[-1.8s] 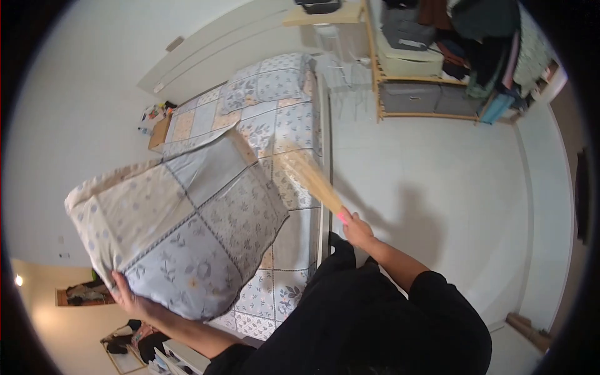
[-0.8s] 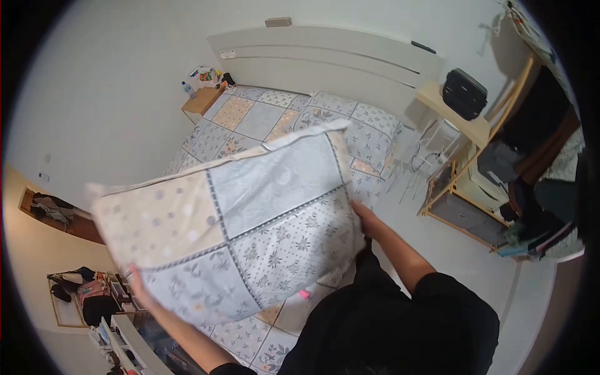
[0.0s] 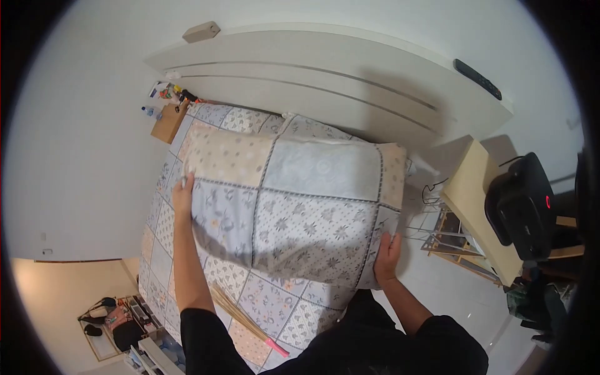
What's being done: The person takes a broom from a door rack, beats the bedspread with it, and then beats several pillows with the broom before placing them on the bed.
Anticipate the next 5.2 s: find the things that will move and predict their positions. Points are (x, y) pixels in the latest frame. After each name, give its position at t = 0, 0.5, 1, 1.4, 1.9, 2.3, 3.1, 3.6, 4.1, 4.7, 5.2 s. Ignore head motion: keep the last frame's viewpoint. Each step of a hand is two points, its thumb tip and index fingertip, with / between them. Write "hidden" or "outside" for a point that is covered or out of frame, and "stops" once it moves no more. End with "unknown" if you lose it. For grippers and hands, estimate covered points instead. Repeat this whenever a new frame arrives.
floral patchwork pillow: (289, 206) (325, 188) (333, 179) (330, 114) stops
dinosaur print pillow with striped back: hidden hidden hidden hidden hidden hidden hidden hidden hidden outside (203, 353)
left hand: (194, 173)/(192, 174) (266, 198)/(276, 204) (287, 192)/(274, 194) (291, 203)/(273, 191) (304, 334)/(300, 330) (314, 372)/(308, 371) outside unknown
right hand: (388, 234)/(386, 234) (390, 195)/(391, 196) (389, 188)/(403, 179) (297, 197)/(289, 180) (293, 200)/(287, 187) (293, 323)/(279, 317) outside unknown

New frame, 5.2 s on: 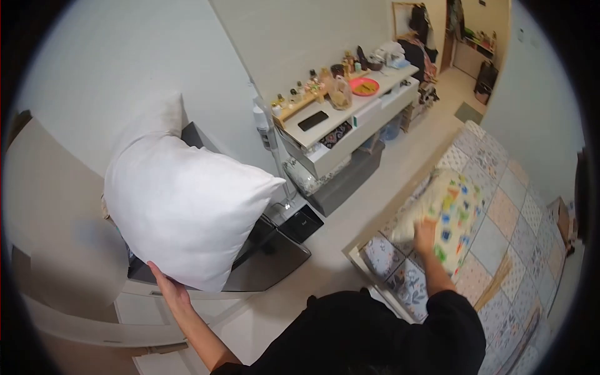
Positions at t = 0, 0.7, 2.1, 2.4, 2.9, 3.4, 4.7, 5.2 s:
straw broom with pink handle: (491, 289) (491, 289) (491, 289) (491, 289) (491, 289) (504, 316) hidden hidden
white pillow: (187, 202) (186, 199) (437, 373) outside (491, 295) (498, 288) hidden hidden
left hand: (146, 263)/(157, 254) (200, 274)/(189, 267) outside outside (522, 299)/(523, 274) (554, 260)/(550, 240) unknown
right hand: (419, 235)/(420, 227) (111, 165)/(133, 134) unknown

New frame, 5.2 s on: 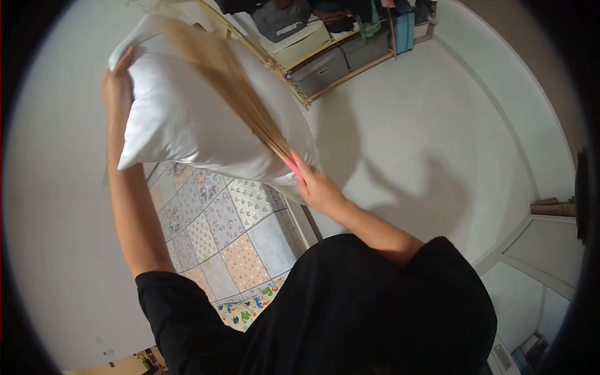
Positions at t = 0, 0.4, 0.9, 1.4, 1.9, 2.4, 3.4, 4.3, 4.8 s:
straw broom with pink handle: (248, 111) (294, 71) (327, 130) (372, 173) (267, 109) (189, 138) (358, 146) (228, 253) (234, 253)
white pillow: (206, 108) (197, 115) (183, 126) (172, 137) (167, 225) (148, 232) (143, 205) (161, 341) (163, 205)
left hand: (126, 53)/(133, 50) (125, 65)/(134, 64) (94, 99)/(99, 89) (105, 102)/(103, 96) (106, 254)/(103, 244) (98, 204)/(91, 199) (82, 224)/(75, 215) (127, 297)/(126, 296) (169, 290)/(170, 289)
right hand: (308, 177)/(305, 154) (320, 134)/(321, 112) (337, 173)/(336, 161) (381, 200)/(378, 191) (293, 159)/(289, 145) (199, 220)/(191, 192) (368, 188)/(363, 174) (197, 250)/(203, 253) (165, 144)/(169, 146)

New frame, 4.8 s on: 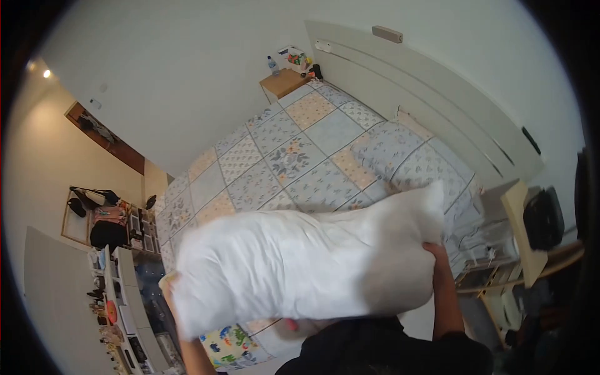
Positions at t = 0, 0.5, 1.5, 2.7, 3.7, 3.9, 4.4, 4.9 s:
straw broom with pink handle: (291, 324) (291, 324) (291, 324) (291, 324) outside hidden outside hidden
white pillow: (309, 264) (339, 178) (347, 101) (310, 115) stops
dinosaur print pillow with striped back: (223, 342) (223, 342) (223, 342) (223, 342) outside outside outside outside
left hand: (183, 284)/(185, 283) (226, 171)/(229, 176) (333, 318)/(322, 321) (221, 365)/(231, 363) outside outside unknown
right hand: (421, 245)/(414, 235) (399, 144)/(394, 141) (381, 124)/(388, 126) (295, 304)/(299, 289) outside outside outside outside

